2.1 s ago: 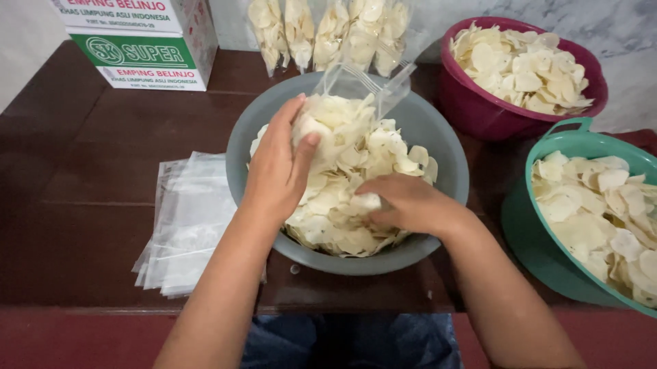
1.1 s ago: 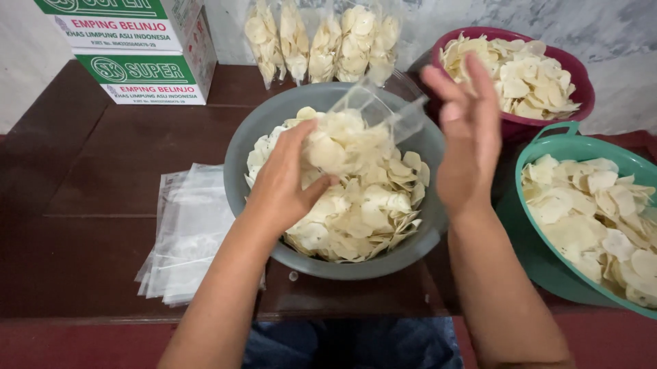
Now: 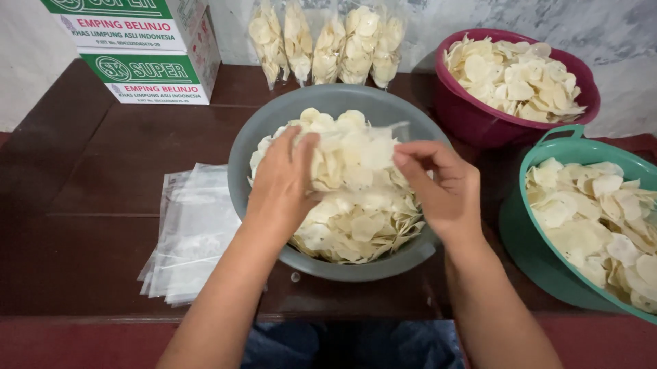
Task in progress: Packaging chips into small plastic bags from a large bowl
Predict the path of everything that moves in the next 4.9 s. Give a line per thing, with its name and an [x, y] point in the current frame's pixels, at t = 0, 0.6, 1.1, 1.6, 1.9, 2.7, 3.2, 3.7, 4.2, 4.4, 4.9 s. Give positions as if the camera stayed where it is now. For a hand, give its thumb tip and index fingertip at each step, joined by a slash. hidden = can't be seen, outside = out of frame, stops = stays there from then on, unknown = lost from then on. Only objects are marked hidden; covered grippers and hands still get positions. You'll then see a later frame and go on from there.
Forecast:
clear plastic bag of chips: [347, 159] [350, 174] [351, 185] [351, 184] [354, 186] [350, 186] [350, 184] [352, 178] [352, 187] [351, 183] [350, 180]
left hand: [318, 200]/[316, 135] [328, 204]/[337, 144] [337, 217]/[343, 152] [342, 216]/[341, 150] [340, 220]/[342, 157] [338, 218]/[338, 158] [341, 218]/[332, 151] [343, 215]/[329, 151] [343, 221]/[338, 161] [345, 217]/[336, 155] [344, 214]/[336, 145]
right hand: [393, 161]/[397, 150] [378, 188]/[377, 167] [373, 200]/[370, 184] [388, 190]/[378, 180] [388, 211]/[381, 189] [384, 191]/[379, 174] [384, 190]/[381, 177] [411, 207]/[377, 177] [388, 198]/[369, 181] [377, 189]/[371, 176] [379, 195]/[378, 173]

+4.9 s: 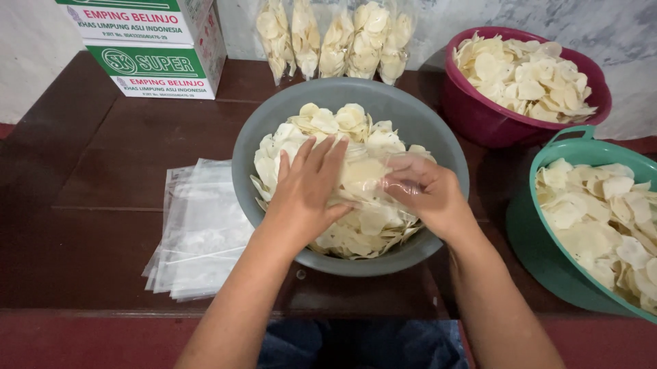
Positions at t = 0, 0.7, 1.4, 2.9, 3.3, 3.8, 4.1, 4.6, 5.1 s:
clear plastic bag of chips: [357, 176] [354, 182] [349, 172] [350, 145] [347, 146] [354, 169] [354, 178] stops
small bunch of pale chips: hidden hidden hidden hidden [441, 162] [378, 164] hidden hidden hidden
left hand: [351, 210]/[345, 140] [356, 214]/[346, 144] [343, 203]/[344, 144] [343, 176]/[318, 123] [344, 182]/[317, 127] [350, 206]/[339, 144] [350, 209]/[344, 151] [353, 211]/[347, 155] [349, 215]/[347, 160]
right hand: [387, 192]/[386, 169] [384, 192]/[365, 177] [390, 195]/[363, 188] [341, 228]/[335, 227] [446, 168]/[443, 158] [398, 179]/[401, 157] [382, 179]/[391, 162] [385, 178]/[392, 175] [366, 202]/[365, 171]

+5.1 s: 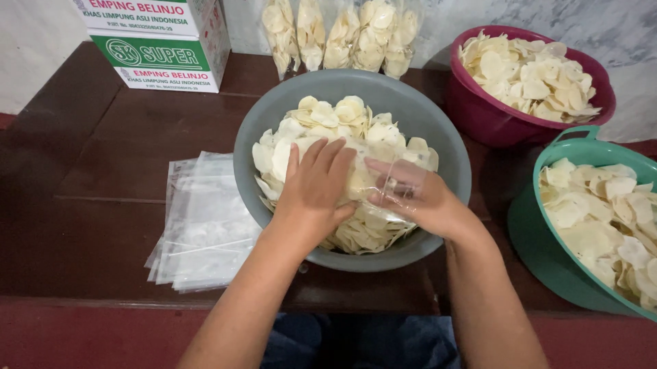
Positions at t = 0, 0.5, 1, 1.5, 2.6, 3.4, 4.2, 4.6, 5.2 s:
clear plastic bag of chips: [359, 176] [360, 168] [355, 164] [359, 166] [359, 166] [358, 167] [353, 139] stops
small bunch of pale chips: hidden hidden hidden hidden hidden hidden hidden [391, 194] [399, 159]
left hand: [352, 210]/[351, 154] [355, 201]/[344, 142] [350, 198]/[337, 138] [353, 202]/[343, 141] [353, 202]/[343, 141] [350, 209]/[355, 144] [343, 171]/[328, 113] [346, 172]/[327, 115] [351, 168]/[324, 115]
right hand: [370, 197]/[369, 166] [394, 175]/[385, 157] [392, 174]/[382, 160] [389, 181]/[388, 161] [395, 183]/[388, 168] [383, 180]/[374, 162] [416, 212]/[410, 204] [400, 179]/[405, 189] [420, 155]/[418, 142]

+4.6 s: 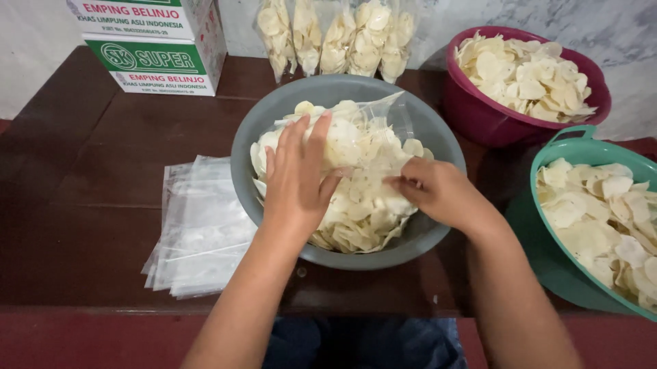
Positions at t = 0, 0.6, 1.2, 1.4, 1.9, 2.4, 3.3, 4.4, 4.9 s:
clear plastic bag of chips: [351, 138] [352, 135] [357, 157] [358, 158] [361, 161] [361, 161] [355, 142] [350, 132] [372, 160]
small bunch of pale chips: [390, 193] [398, 158] [389, 161] hidden hidden hidden hidden hidden hidden
small bunch of pale chips: hidden hidden hidden hidden hidden hidden hidden [438, 149] [403, 164]
left hand: [345, 172]/[325, 116] [350, 168]/[322, 116] [350, 192]/[342, 137] [349, 190]/[341, 137] [352, 194]/[348, 141] [349, 196]/[351, 139] [353, 173]/[327, 121] [340, 170]/[318, 121] [359, 197]/[356, 136]
right hand: [399, 178]/[404, 187] [418, 154]/[416, 141] [409, 151]/[415, 146] [389, 163]/[391, 156] [394, 165]/[410, 165] [383, 174]/[388, 167] [378, 187]/[399, 201] [463, 153]/[462, 145] [423, 156]/[432, 151]

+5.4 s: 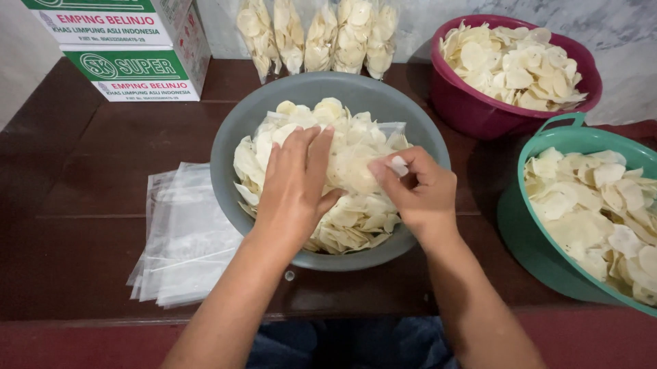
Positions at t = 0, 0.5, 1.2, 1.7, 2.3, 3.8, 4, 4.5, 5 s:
clear plastic bag of chips: [349, 161] [347, 162] [351, 161] [326, 130] [323, 135] [317, 129] [316, 128] [323, 132] [331, 136]
pale round chip: hidden hidden hidden hidden hidden hidden hidden [345, 192] [398, 125]
left hand: [341, 196]/[330, 128] [340, 199]/[329, 130] [341, 188]/[332, 142] [328, 164]/[293, 119] [319, 165]/[292, 123] [317, 159]/[280, 116] [316, 158]/[280, 117] [325, 161]/[289, 118] [325, 169]/[303, 120]
right hand: [380, 165]/[387, 165] [375, 173]/[362, 154] [384, 163]/[373, 161] [354, 232]/[342, 206] [388, 148]/[397, 125] [337, 225]/[325, 202] [353, 226]/[356, 207] [357, 193]/[355, 194] [417, 130]/[430, 117]

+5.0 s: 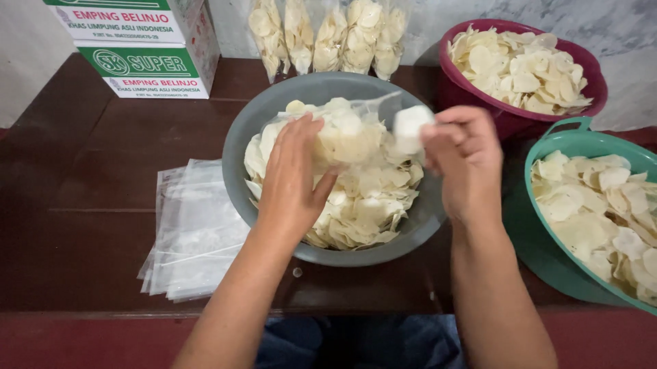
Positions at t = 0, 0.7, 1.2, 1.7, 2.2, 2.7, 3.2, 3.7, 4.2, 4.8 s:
clear plastic bag of chips: [347, 135] [354, 156] [356, 148] [350, 129] [340, 125] [322, 122] [325, 120] [320, 119] [320, 124] [322, 133]
left hand: [340, 168]/[321, 119] [346, 190]/[341, 137] [339, 161]/[330, 124] [369, 153]/[356, 98] [347, 131]/[331, 101] [335, 136]/[312, 90] [345, 153]/[307, 86] [342, 144]/[311, 94] [340, 139]/[318, 90] [330, 117]/[318, 93]
right hand: [431, 131]/[445, 118] [370, 156]/[370, 141] [383, 187]/[380, 149] [378, 124]/[366, 112] [355, 102]/[349, 101] [355, 115]/[351, 111] [353, 120]/[363, 118] [349, 111]/[340, 94] [349, 139]/[330, 105] [330, 101]/[329, 120]

